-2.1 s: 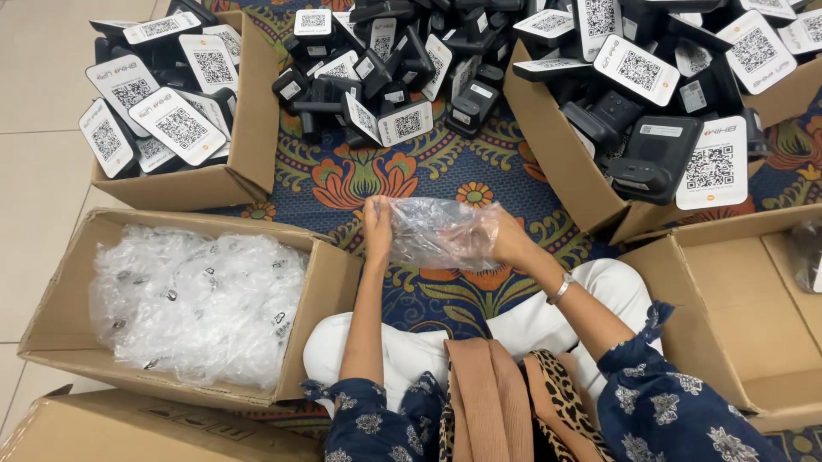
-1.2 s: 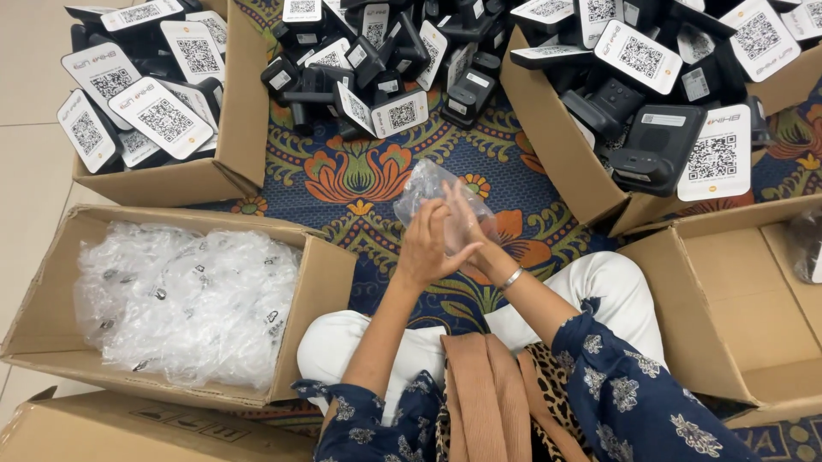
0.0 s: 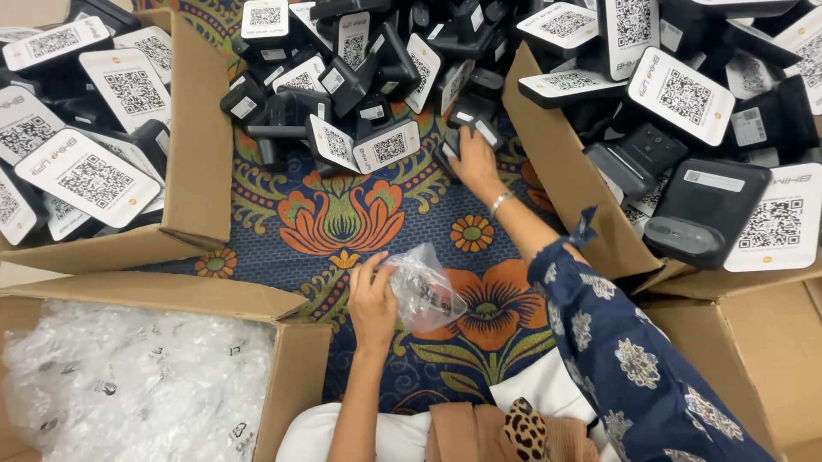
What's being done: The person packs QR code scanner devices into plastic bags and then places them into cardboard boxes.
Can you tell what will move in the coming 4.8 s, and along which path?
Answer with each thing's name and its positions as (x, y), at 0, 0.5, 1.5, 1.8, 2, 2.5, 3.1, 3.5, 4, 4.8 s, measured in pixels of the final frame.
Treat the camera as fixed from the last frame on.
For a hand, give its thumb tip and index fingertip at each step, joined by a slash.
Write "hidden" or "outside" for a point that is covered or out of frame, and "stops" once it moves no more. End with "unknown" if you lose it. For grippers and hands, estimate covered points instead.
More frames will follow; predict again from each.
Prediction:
clear plastic bag: (423, 289) (412, 290) (461, 321) (501, 353) (508, 324) (495, 299) (474, 313) (475, 322) (489, 320) (493, 313)
black QR code device: (470, 137) (445, 275) (575, 327) (568, 340) (565, 350) (533, 325) (472, 327) (473, 340) (479, 349) (487, 354)
left hand: (386, 282)/(394, 268) (374, 278)/(379, 262) (438, 298)/(461, 275) (492, 301)/(523, 277) (502, 306)/(537, 279) (542, 358)/(572, 321) (518, 345)/(540, 303) (471, 283)/(450, 253) (458, 263)/(460, 254) (461, 297)/(454, 270)
right hand: (451, 161)/(463, 133) (447, 313)/(451, 244) (592, 341)/(576, 322) (611, 341)/(589, 316) (599, 343)/(586, 320) (559, 327)/(555, 315) (482, 300)/(479, 283) (472, 282)/(459, 277) (548, 320)/(540, 303) (532, 312)/(525, 290)

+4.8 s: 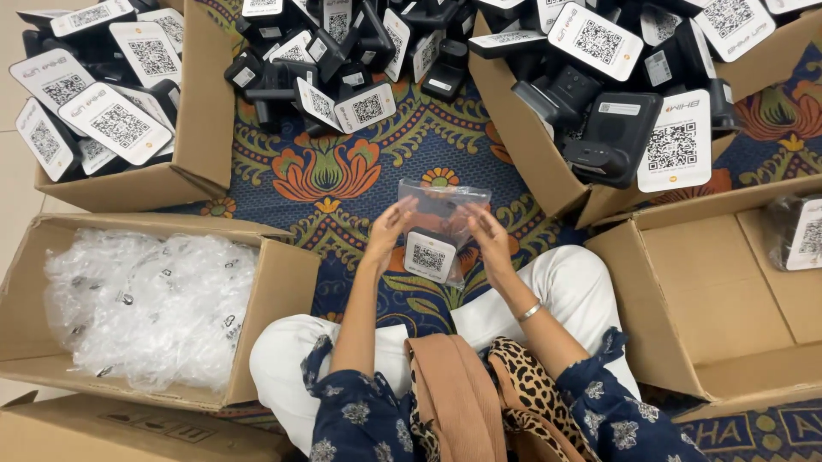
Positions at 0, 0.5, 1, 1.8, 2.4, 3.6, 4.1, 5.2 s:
clear plastic bag: (439, 228) (434, 249) (442, 251) (538, 137) (725, 221) (755, 211) (794, 207) (794, 207)
black QR code device: (430, 255) (427, 256) (438, 253) (540, 149) (728, 229) (759, 215) (802, 209) (802, 209)
left hand: (411, 214)/(407, 197) (433, 216)/(433, 212) (450, 248)/(450, 218) (498, 176)/(497, 158) (682, 244)/(670, 226) (713, 228)/(703, 217) (462, 163)/(459, 141) (257, 216)/(243, 213)
right hand: (469, 221)/(466, 207) (444, 219)/(442, 196) (445, 220)/(441, 213) (569, 177)/(578, 142) (745, 248)/(764, 209) (748, 226)/(781, 204) (502, 177)/(513, 168) (299, 227)/(286, 209)

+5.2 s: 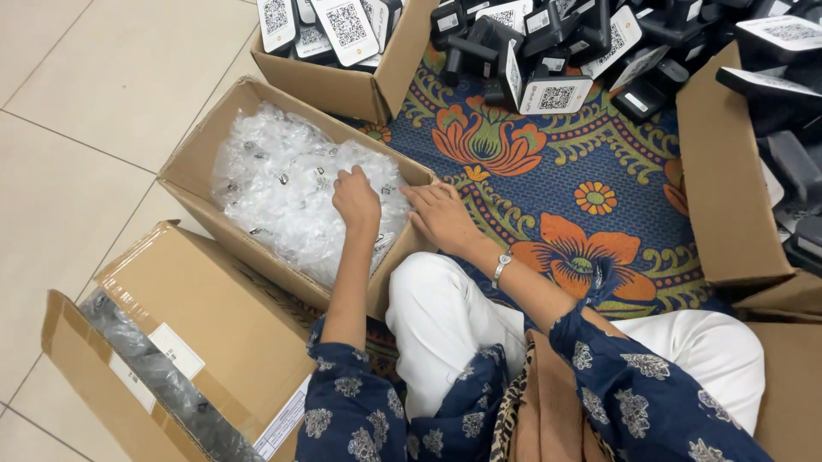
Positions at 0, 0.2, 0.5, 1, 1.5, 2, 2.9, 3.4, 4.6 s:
clear plastic bag: (360, 173) (372, 133) (522, 152) (584, 240) (588, 248) (594, 249) (605, 257) (662, 241) (680, 266)
left hand: (371, 186)/(361, 178) (391, 157)/(381, 151) (477, 154)/(476, 151) (536, 209)/(539, 206) (539, 207)/(542, 203) (530, 200)/(533, 200) (528, 196)/(530, 192) (672, 284)/(692, 243) (647, 233)/(676, 216)
right hand: (410, 215)/(405, 194) (408, 215)/(403, 189) (497, 203)/(481, 189) (645, 269)/(632, 260) (629, 257)/(636, 254) (656, 279)/(636, 258) (765, 303)/(698, 250) (754, 276)/(714, 234) outside

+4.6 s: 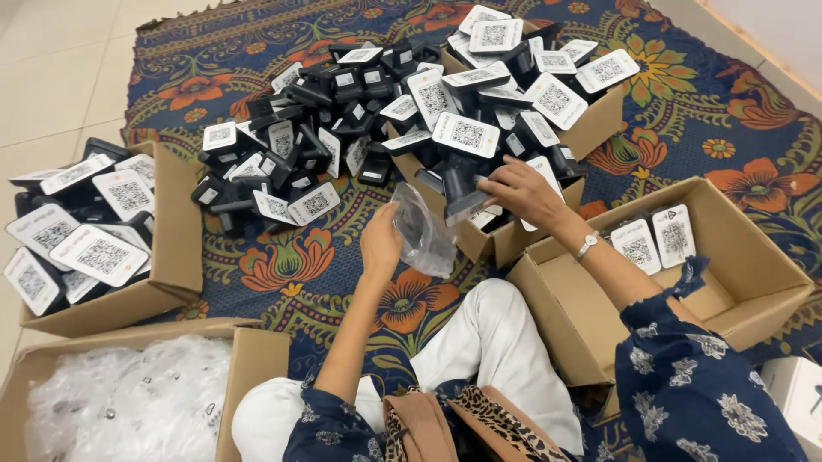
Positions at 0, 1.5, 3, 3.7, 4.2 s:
clear plastic bag: (423, 231) (384, 263) (398, 257) (406, 270) (394, 277)
black QR code device: (465, 190) (391, 261) (386, 272) (403, 288) (397, 290)
left hand: (389, 223)/(396, 203) (419, 266)/(429, 237) (368, 225)/(366, 223) (399, 258)/(400, 256) (374, 251)/(378, 250)
right hand: (487, 202)/(480, 183) (419, 247)/(414, 255) (435, 234)/(433, 228) (419, 261)/(417, 258) (401, 251)/(396, 245)

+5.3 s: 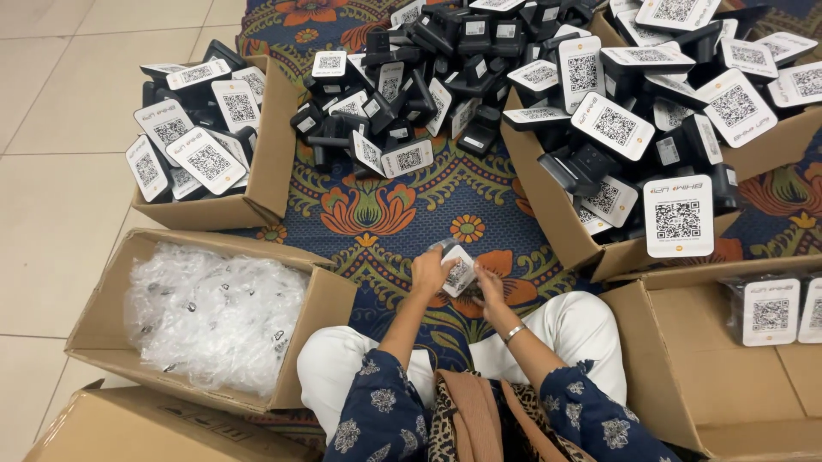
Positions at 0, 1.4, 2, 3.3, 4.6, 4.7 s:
clear plastic bag: (456, 269) (488, 200) (644, 240) (634, 307) (720, 303) (720, 303)
black QR code device: (457, 271) (491, 205) (651, 246) (641, 310) (727, 306) (727, 306)
left hand: (460, 262)/(442, 251) (461, 230)/(451, 209) (617, 273)/(611, 239) (616, 313)/(610, 305) (431, 238)/(426, 222) (402, 241)/(395, 226)
right hand: (477, 265)/(476, 270) (496, 224)/(505, 186) (676, 268)/(688, 218) (666, 312)/(684, 286) (463, 250)/(468, 230) (432, 254)/(435, 233)

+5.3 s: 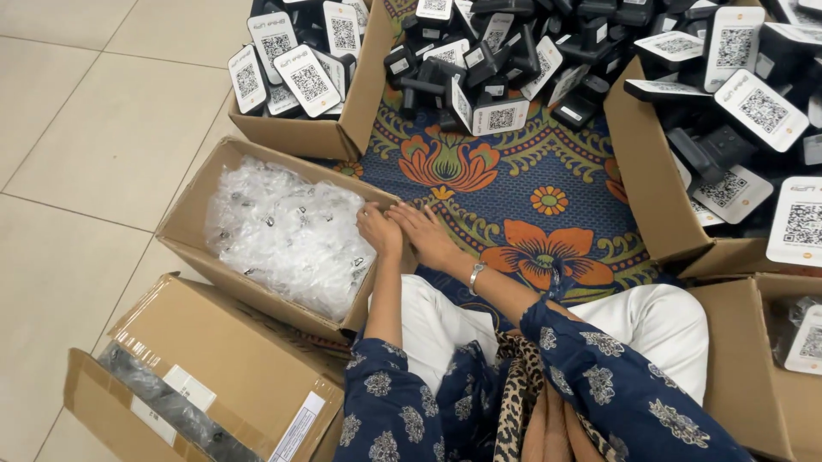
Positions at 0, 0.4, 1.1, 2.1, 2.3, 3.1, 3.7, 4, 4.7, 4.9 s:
clear plastic bag: hidden hidden (363, 157) (524, 196) (528, 202) (535, 190) (554, 201) (576, 205) (649, 229) (777, 335)
left hand: (385, 213)/(373, 204) (374, 209)/(360, 199) (385, 189)/(376, 181) (484, 217)/(491, 195) (488, 213)/(499, 196) (487, 199)/(495, 167) (497, 195)/(535, 162) (523, 195)/(560, 166) (607, 175)/(595, 172) (768, 252)/(749, 236)
right hand: (416, 240)/(390, 212) (416, 240)/(393, 212) (418, 245)/(400, 216) (553, 197)/(545, 192) (562, 194)/(579, 173) (614, 183)/(592, 182) (576, 206)/(547, 194) (574, 204)/(538, 186) (726, 226)/(668, 177) outside

